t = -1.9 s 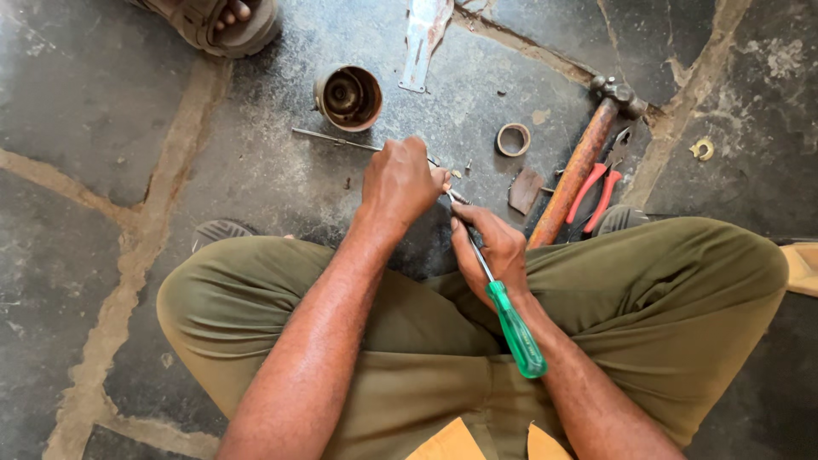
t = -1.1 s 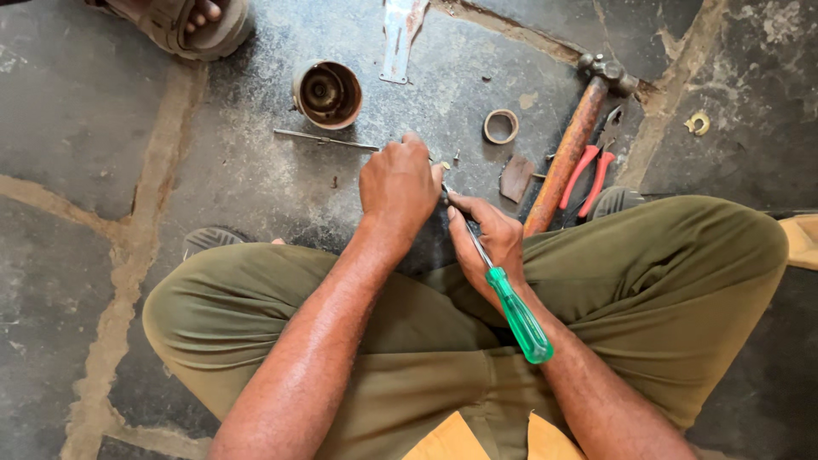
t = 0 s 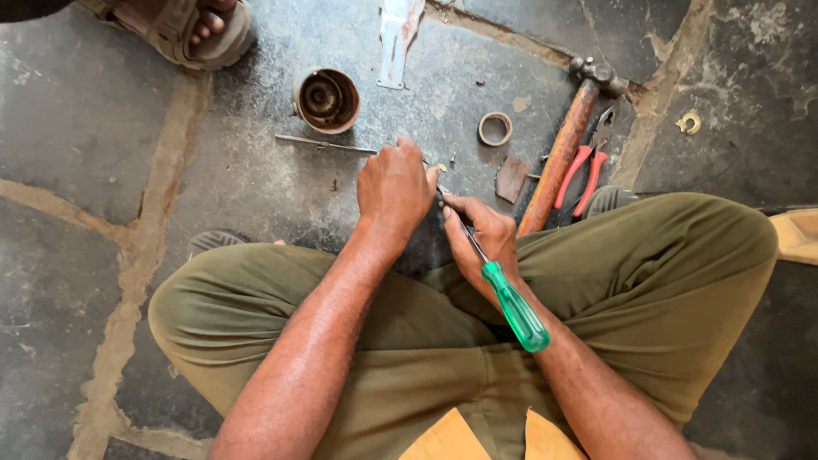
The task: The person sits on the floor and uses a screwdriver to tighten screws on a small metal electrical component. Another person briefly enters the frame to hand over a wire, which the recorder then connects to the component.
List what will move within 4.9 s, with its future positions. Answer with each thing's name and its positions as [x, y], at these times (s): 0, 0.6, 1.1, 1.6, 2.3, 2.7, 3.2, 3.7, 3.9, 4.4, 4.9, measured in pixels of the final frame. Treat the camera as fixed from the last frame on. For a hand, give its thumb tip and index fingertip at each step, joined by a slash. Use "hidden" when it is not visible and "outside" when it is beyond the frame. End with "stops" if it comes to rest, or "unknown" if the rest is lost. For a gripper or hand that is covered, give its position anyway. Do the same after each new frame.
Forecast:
green-handled screwdriver: [493, 273] [495, 271] [497, 273] [493, 268] [485, 273] [501, 270] [478, 292] [520, 293] [530, 283] [514, 262] [492, 274]
small motor armature: [433, 181] [434, 180] [436, 181] [433, 180] [409, 183] [398, 192] [407, 202] [407, 202] [407, 202] [424, 178] [419, 180]
left hand: [437, 168]/[408, 161] [437, 168]/[408, 161] [439, 170]/[409, 161] [436, 170]/[408, 163] [410, 190]/[393, 174] [397, 195]/[397, 164] [420, 173]/[413, 166] [380, 144]/[365, 160] [414, 181]/[402, 158] [424, 182]/[430, 148] [419, 184]/[424, 149]
right hand: [450, 209]/[450, 196] [450, 207]/[450, 195] [451, 210]/[451, 197] [451, 207]/[450, 194] [439, 215]/[439, 203] [444, 207]/[447, 191] [431, 218]/[434, 197] [481, 208]/[483, 188] [489, 202]/[489, 179] [464, 191]/[462, 178] [439, 212]/[440, 208]

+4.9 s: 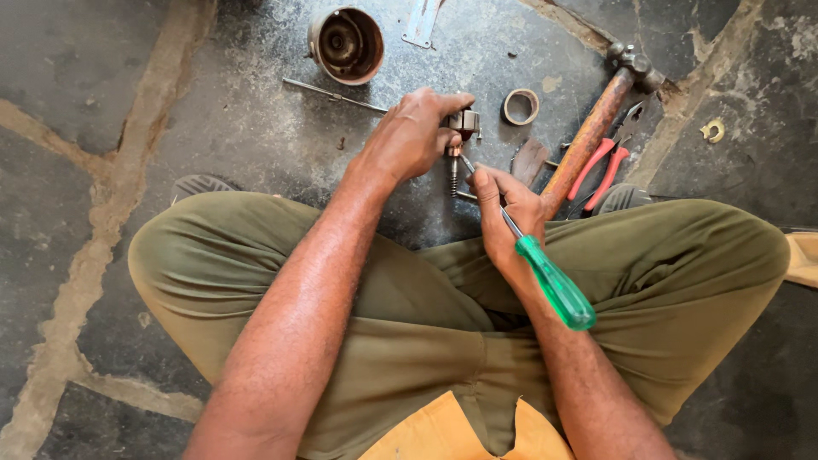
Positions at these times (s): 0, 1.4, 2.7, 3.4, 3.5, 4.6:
green-handled screwdriver: [527, 248] [504, 256] [507, 256] [501, 255] stops

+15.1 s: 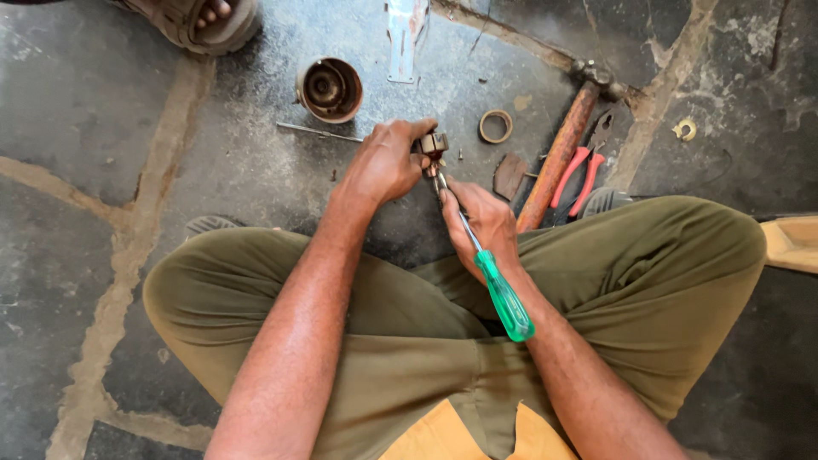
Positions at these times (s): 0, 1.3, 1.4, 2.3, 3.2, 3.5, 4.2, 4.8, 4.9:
green-handled screwdriver: [484, 259] [467, 267] [465, 268] [472, 264] stops

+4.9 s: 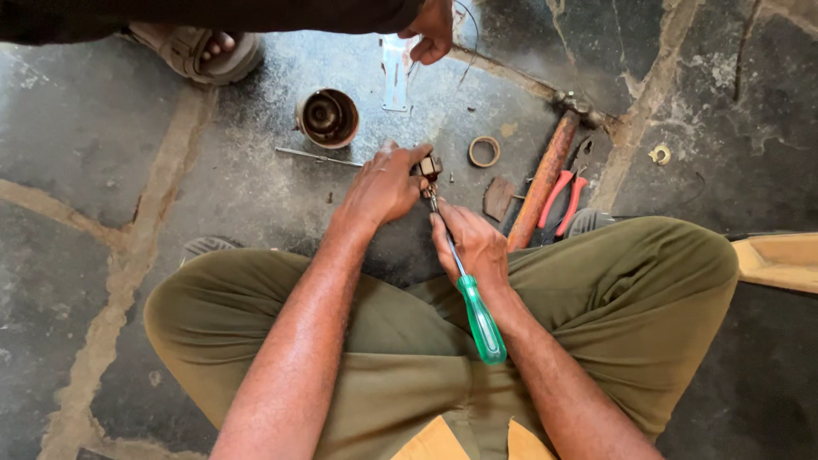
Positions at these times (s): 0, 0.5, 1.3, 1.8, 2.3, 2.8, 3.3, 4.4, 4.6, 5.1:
small motor armature: [428, 172] [429, 172] [430, 173] [441, 174] [446, 169] [443, 169] [439, 170] stops
left hand: [420, 182]/[426, 146] [421, 181]/[427, 144] [419, 180]/[428, 143] [434, 183]/[439, 146] [440, 180]/[442, 142] [437, 179]/[443, 141] [434, 178]/[438, 143] stops
right hand: [436, 220]/[441, 203] [435, 220]/[440, 202] [437, 223]/[442, 205] [449, 223]/[453, 206] [456, 219]/[458, 202] [451, 219]/[452, 201] [447, 220]/[451, 199] stops

